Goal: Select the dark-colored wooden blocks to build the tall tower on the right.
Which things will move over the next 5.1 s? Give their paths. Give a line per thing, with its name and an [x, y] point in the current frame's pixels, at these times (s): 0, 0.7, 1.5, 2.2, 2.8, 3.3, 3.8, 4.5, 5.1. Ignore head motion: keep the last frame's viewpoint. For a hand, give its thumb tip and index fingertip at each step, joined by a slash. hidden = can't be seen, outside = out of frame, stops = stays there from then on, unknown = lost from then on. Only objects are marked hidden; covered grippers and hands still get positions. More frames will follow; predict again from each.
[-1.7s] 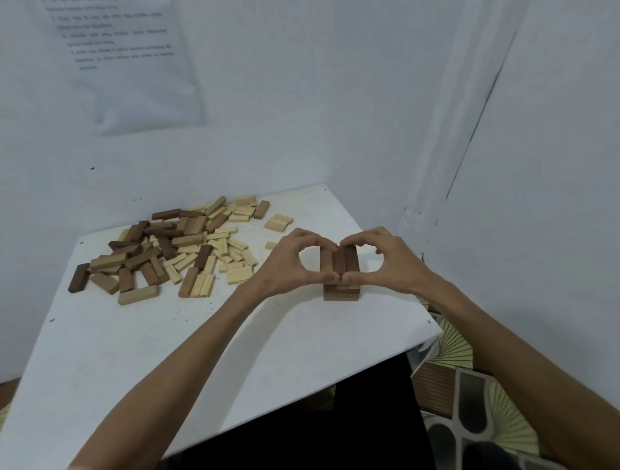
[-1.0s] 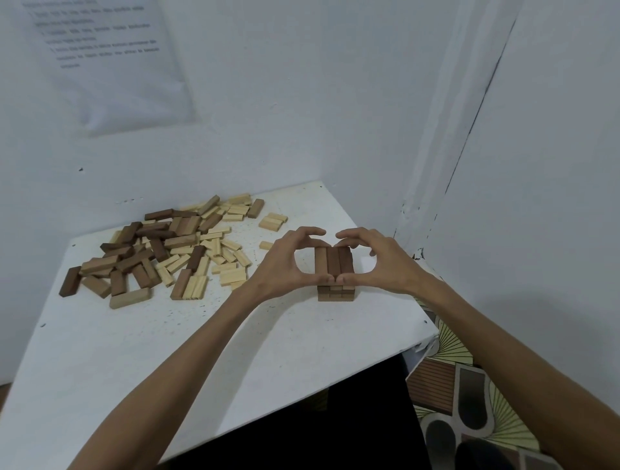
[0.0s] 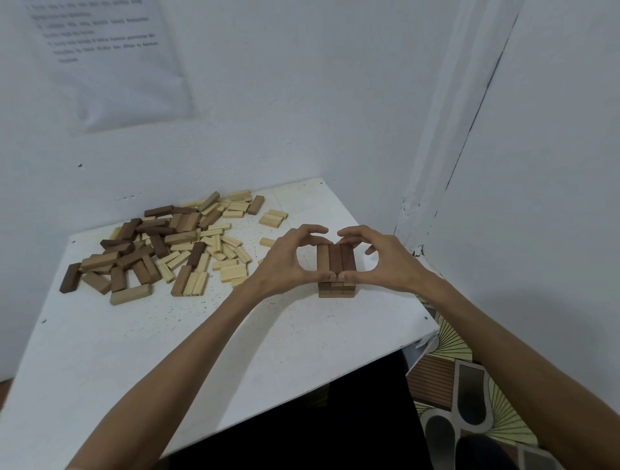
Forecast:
left hand: [336, 275]/[327, 232] [336, 276]/[327, 233] [329, 287]/[318, 232] [331, 287]/[321, 233] [337, 281]/[325, 233] [301, 238]/[309, 237] [308, 235]/[318, 235] [303, 233]/[308, 228] [229, 236]/[225, 223]
right hand: [341, 276]/[340, 234] [342, 275]/[342, 234] [343, 284]/[343, 229] [341, 287]/[342, 234] [343, 280]/[345, 232] [374, 238]/[356, 237] [362, 240]/[345, 236] [346, 238]/[349, 229] [273, 229]/[274, 211]

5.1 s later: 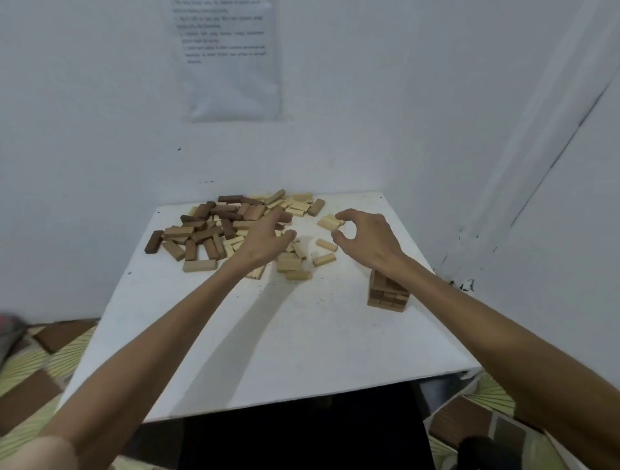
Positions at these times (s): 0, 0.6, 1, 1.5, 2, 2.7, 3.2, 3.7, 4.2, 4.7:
medium brown wooden block: [316, 206] [316, 206] [317, 212] [317, 213] [316, 209] [296, 294] [295, 317] [290, 315] [292, 314] [290, 323]
light brown wooden block: [273, 212] [273, 212] [273, 212] [274, 210] [278, 207] [275, 281] [275, 310] [276, 311] [280, 310] [282, 315]
light brown wooden block: hidden hidden hidden hidden hidden [263, 288] [263, 315] [265, 303] [271, 303] [279, 306]
left hand: [294, 230]/[291, 218] [270, 214]/[263, 212] [271, 204]/[255, 207] [281, 204]/[269, 209] [279, 208]/[272, 201] [273, 292]/[270, 282] [277, 312]/[274, 307] [267, 300]/[265, 305] [285, 329]/[270, 304] [278, 336]/[263, 278]
right hand: [336, 230]/[339, 214] [297, 216]/[302, 203] [310, 215]/[316, 210] [311, 207]/[316, 206] [309, 206]/[317, 201] [284, 304]/[293, 276] [279, 339]/[293, 304] [278, 336]/[291, 313] [293, 322]/[295, 302] [285, 336]/[289, 294]

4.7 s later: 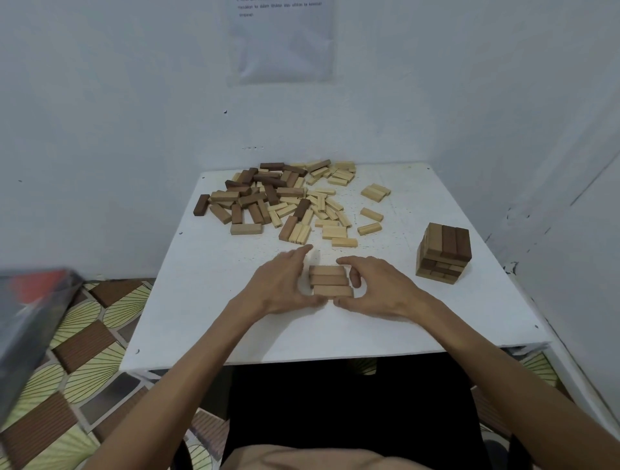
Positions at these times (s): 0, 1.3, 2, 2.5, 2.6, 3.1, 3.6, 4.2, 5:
medium brown wooden block: [332, 291] [330, 289] [343, 268] [408, 234] [425, 233] [453, 241] stops
light brown wooden block: [329, 280] [330, 279] [343, 260] [409, 225] [426, 222] [454, 231] stops
light brown wooden block: [327, 270] [329, 270] [343, 250] [411, 215] [428, 214] [455, 222] stops
left hand: [327, 299]/[311, 243] [323, 299]/[319, 253] [332, 281]/[332, 256] [392, 242]/[397, 218] [409, 241]/[413, 217] [436, 245]/[439, 223] [439, 248]/[438, 226] [440, 250]/[440, 226] [436, 250]/[441, 220]
right hand: [335, 299]/[337, 260] [334, 300]/[337, 269] [352, 278]/[353, 255] [426, 244]/[421, 222] [441, 245]/[437, 221] [469, 252]/[465, 226] stops

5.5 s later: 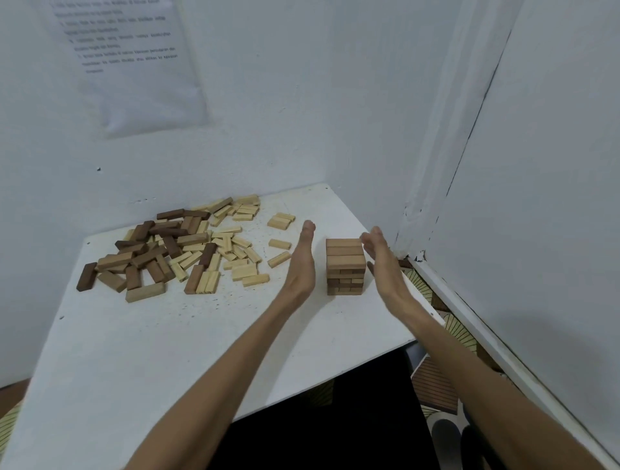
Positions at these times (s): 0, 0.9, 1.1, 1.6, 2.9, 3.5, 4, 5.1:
greyish tan wooden block: [145, 292] [145, 292] [145, 292] [145, 292] [145, 292] [145, 292] [145, 292] [167, 290]
left hand: [312, 220]/[314, 225] [325, 236]/[355, 244] [324, 235]/[349, 239] [321, 241]/[348, 246] [318, 229]/[322, 228] [252, 247]/[246, 236] [161, 288]/[160, 276] [170, 290]/[167, 285]
right hand: [373, 227]/[357, 234] [371, 235]/[352, 235] [370, 236]/[352, 235] [376, 236]/[359, 236] [362, 230]/[362, 224] [268, 237]/[273, 218] [209, 275]/[205, 263] [210, 270]/[212, 261]

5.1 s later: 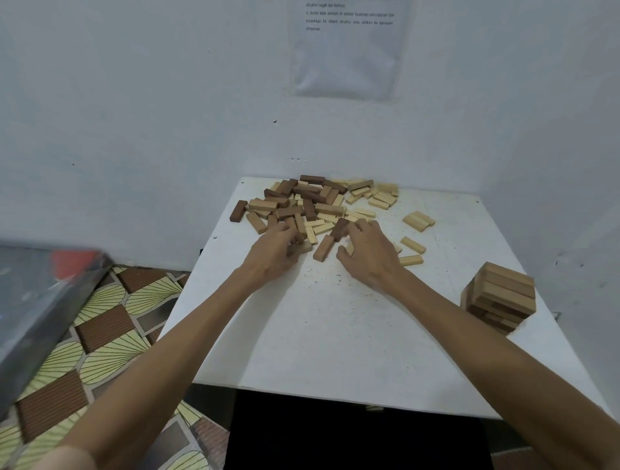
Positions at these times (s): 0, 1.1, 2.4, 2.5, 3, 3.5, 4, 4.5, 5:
greyish tan wooden block: [300, 248] [295, 250] [338, 283] [341, 284] [338, 290] [345, 318] stops
orange-brown wooden block: [324, 248] [320, 254] [338, 301] [339, 303] [348, 296] [360, 316] stops
dark brown wooden block: [339, 229] [321, 244] [358, 305] [357, 307] [354, 308] [374, 326] [373, 318] [373, 321] [376, 323]
left hand: [301, 250]/[299, 244] [299, 251]/[297, 248] [330, 280]/[337, 279] [328, 281]/[340, 280] [317, 294]/[340, 288] [341, 340]/[348, 290] [348, 332]/[354, 290] [353, 335]/[357, 297] [357, 339]/[356, 307]
right hand: [343, 245]/[345, 237] [331, 244]/[319, 236] [357, 314]/[353, 292] [356, 315]/[354, 297] [366, 312]/[354, 299] [379, 345]/[377, 294] [365, 340]/[371, 294] [363, 340]/[367, 301] [366, 338]/[367, 309]

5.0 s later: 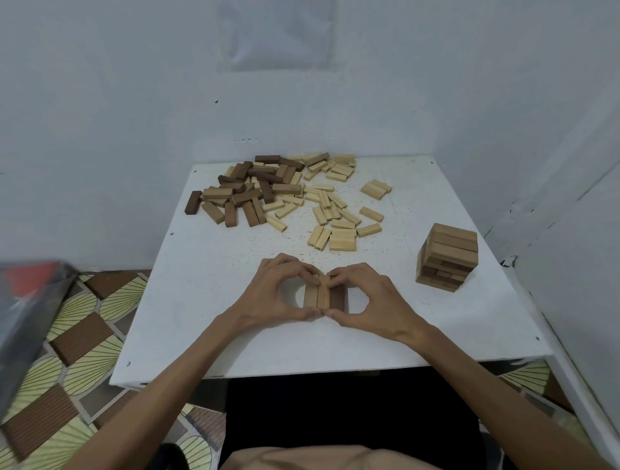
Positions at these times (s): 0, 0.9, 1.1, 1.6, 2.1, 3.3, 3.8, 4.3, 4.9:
greyish tan wooden block: [311, 294] [407, 229] [434, 226] [445, 233] [442, 235] stops
orange-brown wooden block: [324, 294] [422, 232] [449, 229] [461, 237] [458, 238] stops
dark brown wooden block: [337, 297] [438, 235] [466, 231] [477, 240] [473, 241] stops
left hand: [320, 314]/[317, 284] [418, 244]/[416, 221] [441, 248]/[445, 216] [455, 255]/[457, 212] [451, 256]/[451, 213] [449, 258]/[451, 209] [448, 256]/[448, 209] [444, 255]/[446, 210] [438, 272]/[431, 208]
right hand: [329, 311]/[328, 284] [427, 250]/[430, 221] [451, 252]/[461, 203] [463, 259]/[481, 204] [461, 260]/[474, 209] [460, 259]/[476, 211] [460, 258]/[473, 210] [461, 256]/[473, 211] [460, 277]/[480, 218]

